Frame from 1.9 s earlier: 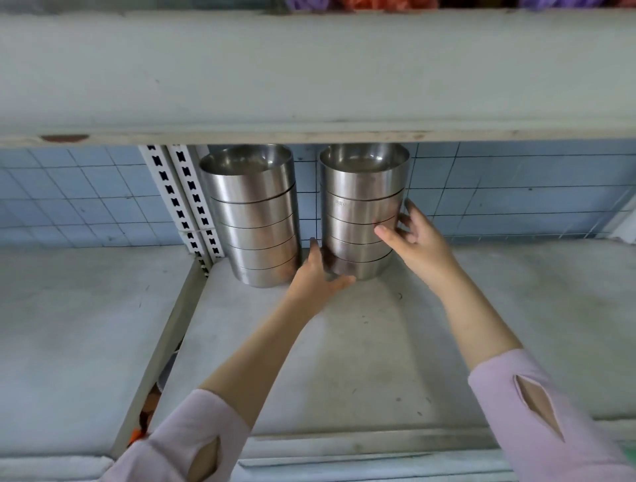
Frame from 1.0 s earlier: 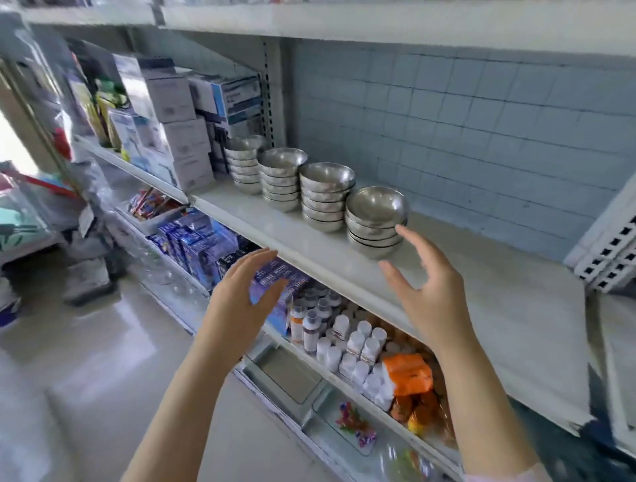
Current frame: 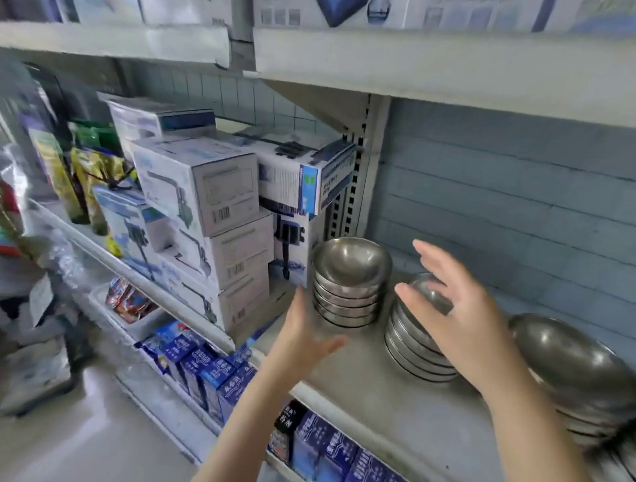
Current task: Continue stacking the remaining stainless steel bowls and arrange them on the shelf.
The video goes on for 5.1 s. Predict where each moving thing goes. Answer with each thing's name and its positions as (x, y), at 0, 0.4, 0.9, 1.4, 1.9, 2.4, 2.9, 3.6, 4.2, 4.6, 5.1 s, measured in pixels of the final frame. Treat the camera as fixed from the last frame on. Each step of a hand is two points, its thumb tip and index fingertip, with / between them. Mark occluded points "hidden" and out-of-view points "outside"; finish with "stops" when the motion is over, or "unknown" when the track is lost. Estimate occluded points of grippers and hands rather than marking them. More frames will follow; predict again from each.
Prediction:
stack of shallow steel bowls: (350, 281) (342, 289) (309, 306) (402, 369) hidden hidden hidden hidden hidden hidden hidden
left hand: (353, 339)/(303, 283) (326, 338)/(321, 276) (282, 360)/(301, 296) (339, 445)/(371, 324) unknown
right hand: (396, 289)/(409, 241) (334, 309)/(361, 272) (308, 330)/(358, 291) (388, 431)/(489, 379) unknown

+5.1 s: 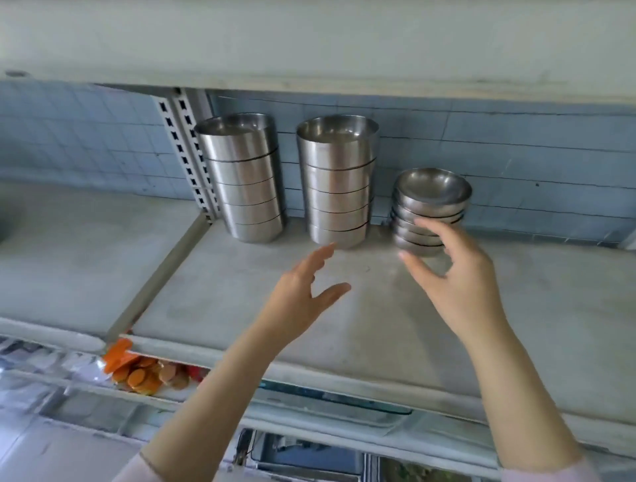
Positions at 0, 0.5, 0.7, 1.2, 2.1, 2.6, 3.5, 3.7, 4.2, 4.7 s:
stack of shallow steel bowls: outside outside outside outside outside outside outside outside (4, 325) (364, 290)
left hand: (348, 289)/(335, 247) outside outside outside outside outside outside outside (43, 395)/(113, 299) (350, 357)/(363, 283)
right hand: (401, 255)/(414, 223) outside/(6, 332) outside outside outside outside outside outside (3, 386)/(60, 332) (381, 337)/(425, 295)

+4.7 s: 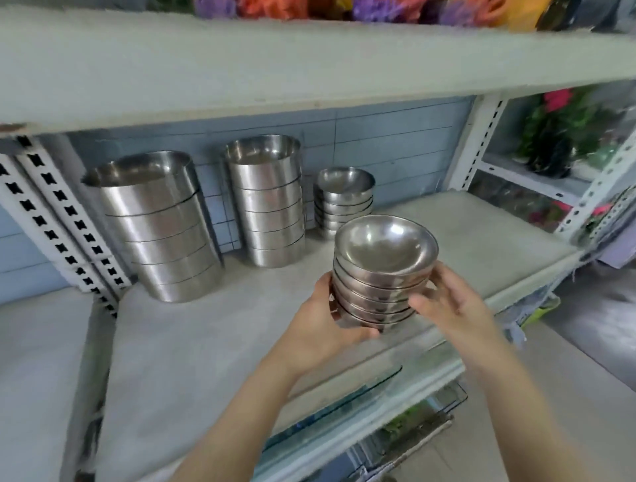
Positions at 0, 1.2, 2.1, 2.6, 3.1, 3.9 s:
stack of shallow steel bowls: (381, 270) (401, 186) stops
left hand: (382, 336)/(348, 275) (413, 222)/(374, 210) (346, 359)/(318, 325) unknown
right hand: (408, 300)/(411, 256) (426, 194)/(415, 177) (392, 283)/(378, 259) outside unknown

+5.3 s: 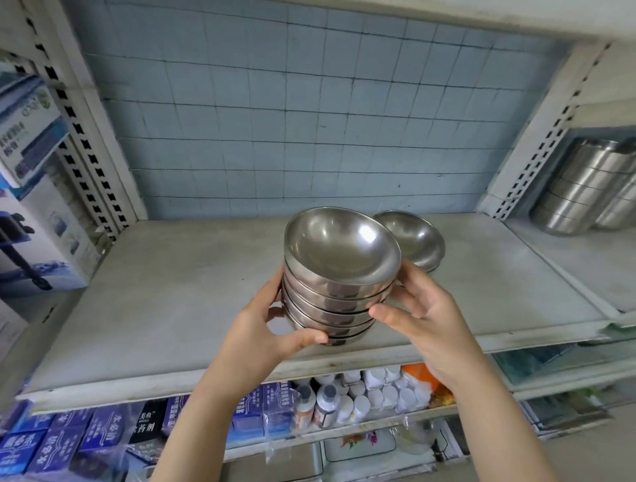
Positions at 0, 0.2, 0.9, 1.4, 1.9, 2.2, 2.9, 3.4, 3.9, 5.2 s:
stack of shallow steel bowls: (338, 275) (418, 286) outside outside outside outside outside outside outside hidden
left hand: (331, 337)/(302, 271) (408, 350)/(368, 273) outside outside outside outside outside outside outside outside
right hand: (367, 312)/(376, 253) (451, 328)/(461, 262) outside outside outside outside outside outside outside outside

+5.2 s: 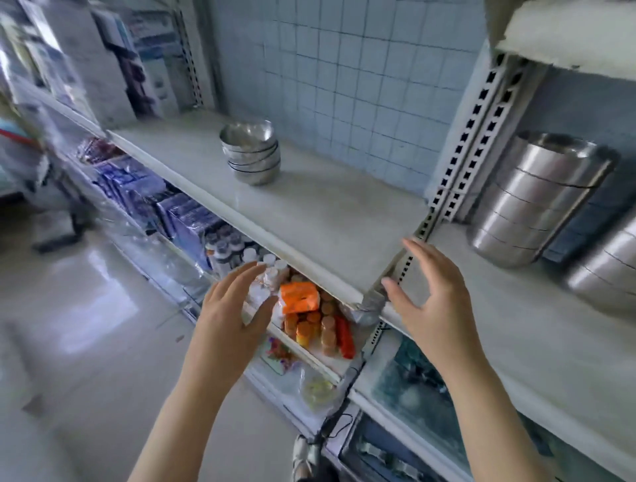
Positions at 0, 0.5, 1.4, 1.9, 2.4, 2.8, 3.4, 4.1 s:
short stack of shallow steel bowls: (250, 152) (250, 152) (248, 144) (245, 145) (247, 143) (251, 144) (378, 240) outside
left hand: (271, 302)/(265, 265) (215, 185)/(200, 161) (226, 140)/(238, 118) (217, 134)/(241, 121) (228, 155)/(246, 140) (231, 165)/(255, 141) (334, 265)/(379, 216) outside
right hand: (386, 282)/(403, 242) (273, 172)/(288, 141) (247, 170)/(277, 160) (236, 166)/(274, 156) (241, 148)/(274, 130) (236, 137)/(289, 130) (375, 281)/(432, 227) outside

